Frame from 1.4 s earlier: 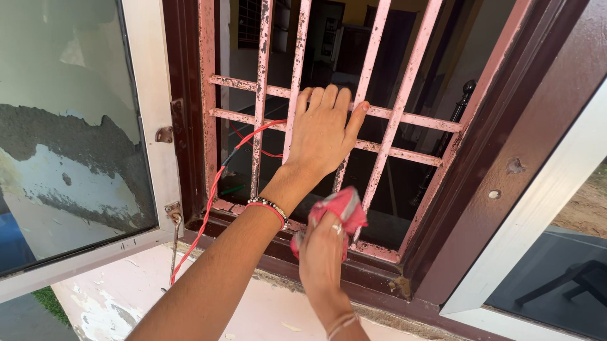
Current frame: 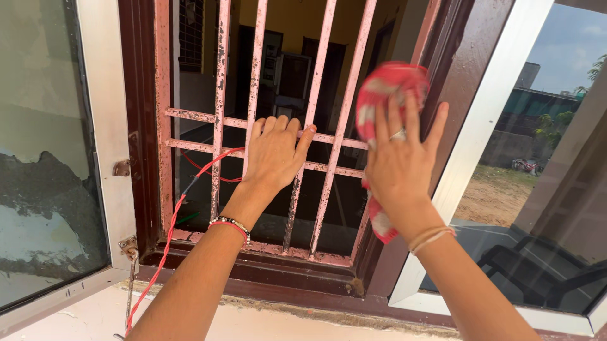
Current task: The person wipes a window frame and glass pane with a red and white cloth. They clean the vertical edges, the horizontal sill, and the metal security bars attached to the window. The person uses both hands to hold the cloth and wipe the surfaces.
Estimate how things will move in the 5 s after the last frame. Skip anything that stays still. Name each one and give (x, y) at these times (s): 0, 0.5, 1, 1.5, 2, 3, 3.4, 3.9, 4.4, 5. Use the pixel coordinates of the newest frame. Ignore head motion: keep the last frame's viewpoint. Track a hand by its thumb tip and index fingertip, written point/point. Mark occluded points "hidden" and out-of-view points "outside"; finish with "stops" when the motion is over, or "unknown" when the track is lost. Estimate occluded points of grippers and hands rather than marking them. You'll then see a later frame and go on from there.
red and white striped cloth: (387, 118) (361, 241) (403, 83) (342, 135) (254, 72) outside outside outside outside outside
left hand: (312, 129)/(297, 137) (311, 127)/(294, 134) (311, 130)/(294, 135) (313, 81)/(301, 73) outside outside outside unknown
right hand: (375, 139)/(390, 105) (360, 239)/(367, 203) (394, 65)/(412, 25) (355, 63)/(346, 82) (293, 7)/outside outside outside outside outside outside

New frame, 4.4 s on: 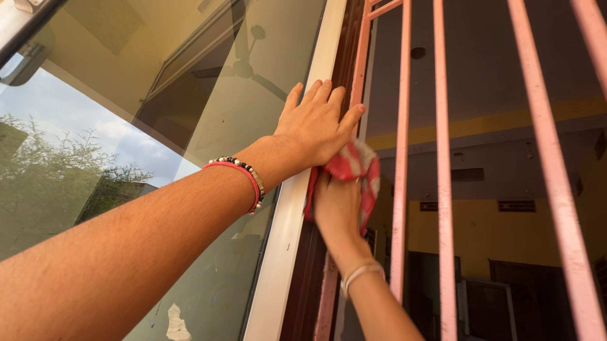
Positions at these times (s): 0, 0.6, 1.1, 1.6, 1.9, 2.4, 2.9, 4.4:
red and white striped cloth: (351, 175) (403, 128) (403, 73) (401, 149) (381, 254) (422, 181) (403, 116) outside
left hand: (349, 124)/(356, 104) (333, 139)/(331, 108) (332, 149)/(332, 112) (322, 155)/(325, 125) (319, 164)/(318, 139) (347, 164)/(343, 150) (391, 169)/(380, 148) (403, 161)/(397, 157)
right hand: (325, 166)/(331, 147) (379, 164)/(385, 149) (390, 86)/(398, 66) (389, 161)/(395, 140) (368, 250)/(368, 240) (406, 201)/(419, 192) (415, 103)/(418, 115) outside

